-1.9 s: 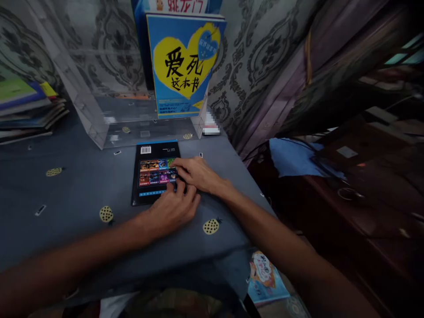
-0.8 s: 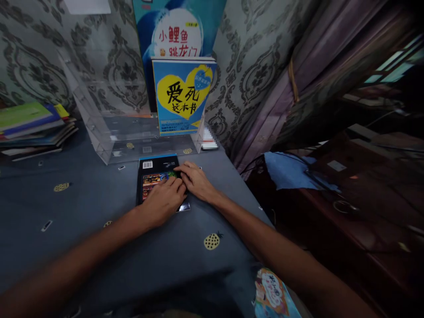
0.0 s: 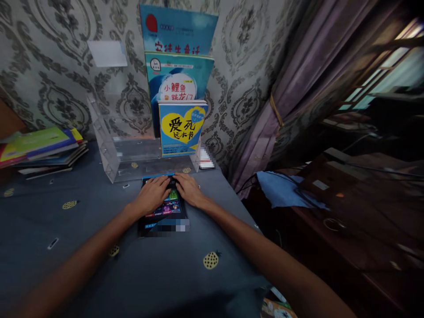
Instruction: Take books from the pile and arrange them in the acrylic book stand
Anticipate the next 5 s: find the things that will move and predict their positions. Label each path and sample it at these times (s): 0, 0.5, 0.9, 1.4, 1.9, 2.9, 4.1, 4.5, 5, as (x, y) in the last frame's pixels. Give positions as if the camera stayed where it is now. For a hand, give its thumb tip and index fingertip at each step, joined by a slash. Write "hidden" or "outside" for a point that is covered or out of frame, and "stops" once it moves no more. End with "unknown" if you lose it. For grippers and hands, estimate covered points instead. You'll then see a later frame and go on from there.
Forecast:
black book with barcode and colorful pictures: (162, 204) (162, 204) (162, 204) (160, 218) (166, 218) (169, 168) (184, 141) (180, 144) (174, 149)
left hand: (169, 189)/(171, 180) (155, 192)/(157, 184) (148, 203)/(149, 191) (140, 208)/(137, 193) (153, 215)/(153, 196) (152, 169)/(150, 166) (165, 148)/(166, 140) (163, 149)/(164, 146) (161, 152)/(159, 146)
right hand: (177, 184)/(171, 177) (177, 195)/(173, 184) (176, 213)/(172, 197) (178, 229)/(174, 210) (182, 215)/(179, 197) (187, 173)/(189, 161) (199, 144)/(205, 135) (198, 147)/(199, 137) (193, 158)/(192, 145)

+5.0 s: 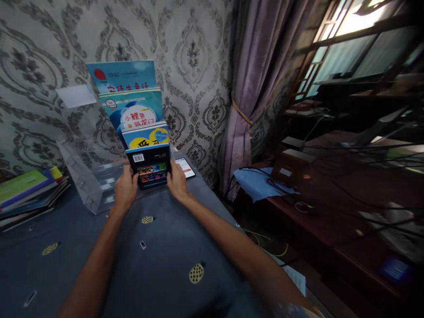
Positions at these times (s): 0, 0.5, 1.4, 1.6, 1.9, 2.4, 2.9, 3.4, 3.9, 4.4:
black book with barcode and colorful pictures: (150, 168) (154, 169) (158, 167) (159, 167) (159, 167) (159, 173) stops
green book with a girl on the front cover: (19, 185) (19, 185) (19, 185) (19, 185) (19, 185) (19, 185) (19, 185) (7, 191) outside outside
left hand: (137, 174)/(135, 169) (140, 177)/(135, 166) (141, 179)/(134, 163) (140, 180)/(135, 163) (137, 180)/(135, 164) (82, 190)/(89, 181) (30, 188)/(30, 187) unknown
right hand: (170, 173)/(167, 160) (172, 177)/(171, 159) (170, 176)/(173, 163) (170, 177)/(175, 161) (169, 178)/(175, 162) (172, 186)/(177, 169) (173, 191)/(176, 179) (172, 191)/(177, 181) (172, 191)/(174, 183) (169, 193)/(169, 186)

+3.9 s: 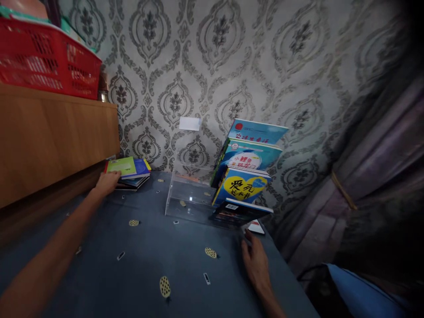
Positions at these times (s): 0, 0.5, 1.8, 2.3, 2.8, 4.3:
green book with a girl on the front cover: (121, 167) (120, 187) (140, 254) (170, 282) (221, 292) (228, 290)
left hand: (117, 181)/(121, 177) (104, 214)/(118, 203) (137, 230)/(139, 218) (167, 250)/(168, 233) (208, 254)/(207, 238) (214, 253)/(214, 241)
right hand: (242, 239)/(242, 231) (239, 240)/(236, 231) (231, 243)/(223, 237) (224, 247)/(216, 241) (225, 248)/(218, 242) (232, 254)/(224, 246)

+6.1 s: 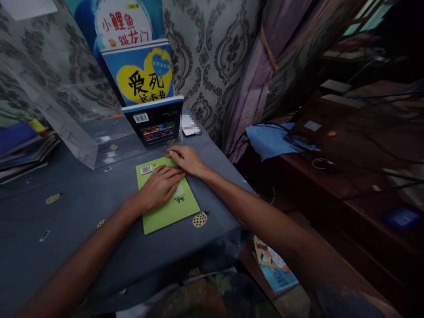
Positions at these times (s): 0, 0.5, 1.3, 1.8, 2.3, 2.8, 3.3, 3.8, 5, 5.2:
green book with a girl on the front cover: (166, 193) (166, 193) (166, 193) (166, 193) (166, 193) (166, 193) (166, 193) (172, 234) (159, 191) (163, 193)
left hand: (178, 183)/(188, 176) (184, 205)/(198, 198) (154, 186)/(160, 175) (138, 176)/(145, 169) (138, 178)/(145, 169) (141, 180)/(144, 169) (143, 187)/(146, 173) (155, 268)/(154, 224) (132, 175)/(135, 172) (134, 181)/(135, 173)
right hand: (170, 152)/(164, 154) (170, 152)/(164, 153) (170, 156)/(164, 156) (145, 193)/(134, 189) (151, 242)/(133, 241) (184, 243)/(160, 229) (194, 234)/(178, 206) (214, 262)/(190, 258) (176, 181)/(179, 181) (181, 180)/(179, 175)

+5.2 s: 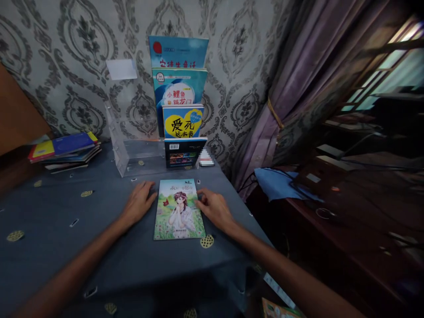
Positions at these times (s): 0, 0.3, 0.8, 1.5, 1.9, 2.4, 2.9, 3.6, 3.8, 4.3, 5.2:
green book with a girl on the front cover: (178, 208) (179, 207) (179, 207) (179, 207) (179, 207) (179, 207) (179, 207) (179, 207) (179, 207) (166, 202) (170, 198)
left hand: (156, 192)/(156, 186) (160, 192)/(164, 188) (161, 193)/(163, 187) (183, 192)/(189, 185) (191, 206)/(200, 201) (197, 238)/(207, 228) (188, 249)/(202, 240) (154, 240)/(161, 232) (156, 233)/(162, 225) (178, 210)/(176, 199) (183, 205)/(179, 208)
right hand: (195, 201)/(193, 195) (164, 196)/(156, 184) (183, 191)/(174, 181) (195, 180)/(188, 175) (194, 181)/(188, 175) (194, 181)/(188, 176) (192, 188)/(186, 181) (183, 258)/(183, 222) (196, 252)/(196, 221) (173, 238)/(172, 246) (207, 178)/(196, 183)

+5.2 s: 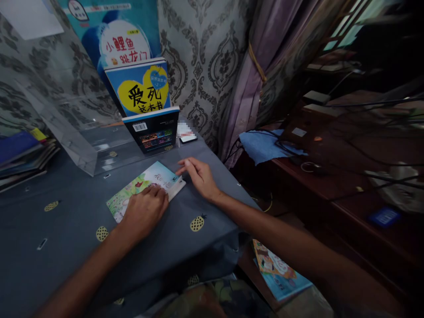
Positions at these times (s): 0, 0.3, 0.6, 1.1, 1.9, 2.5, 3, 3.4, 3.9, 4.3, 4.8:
green book with a girl on the front cover: (146, 193) (144, 194) (145, 198) (138, 193) (131, 197) (141, 195) (145, 194) (149, 193) (155, 195) (153, 195) (150, 194)
left hand: (165, 194)/(163, 197) (165, 201)/(162, 197) (115, 214)/(126, 200) (137, 224)/(142, 212) (133, 222)/(141, 213) (132, 195)/(132, 186) (131, 188)/(133, 184) (135, 190)/(136, 191) (145, 189)/(145, 179) (152, 178)/(151, 168) (146, 178)/(148, 169)
right hand: (184, 159)/(176, 166) (175, 174)/(179, 183) (173, 182)/(177, 185) (164, 181)/(159, 179) (147, 209)/(142, 213) (153, 208)/(151, 194) (156, 196)/(154, 179) (157, 173)/(159, 161) (160, 171)/(159, 162) (156, 180)/(151, 170) (150, 214)/(146, 190)

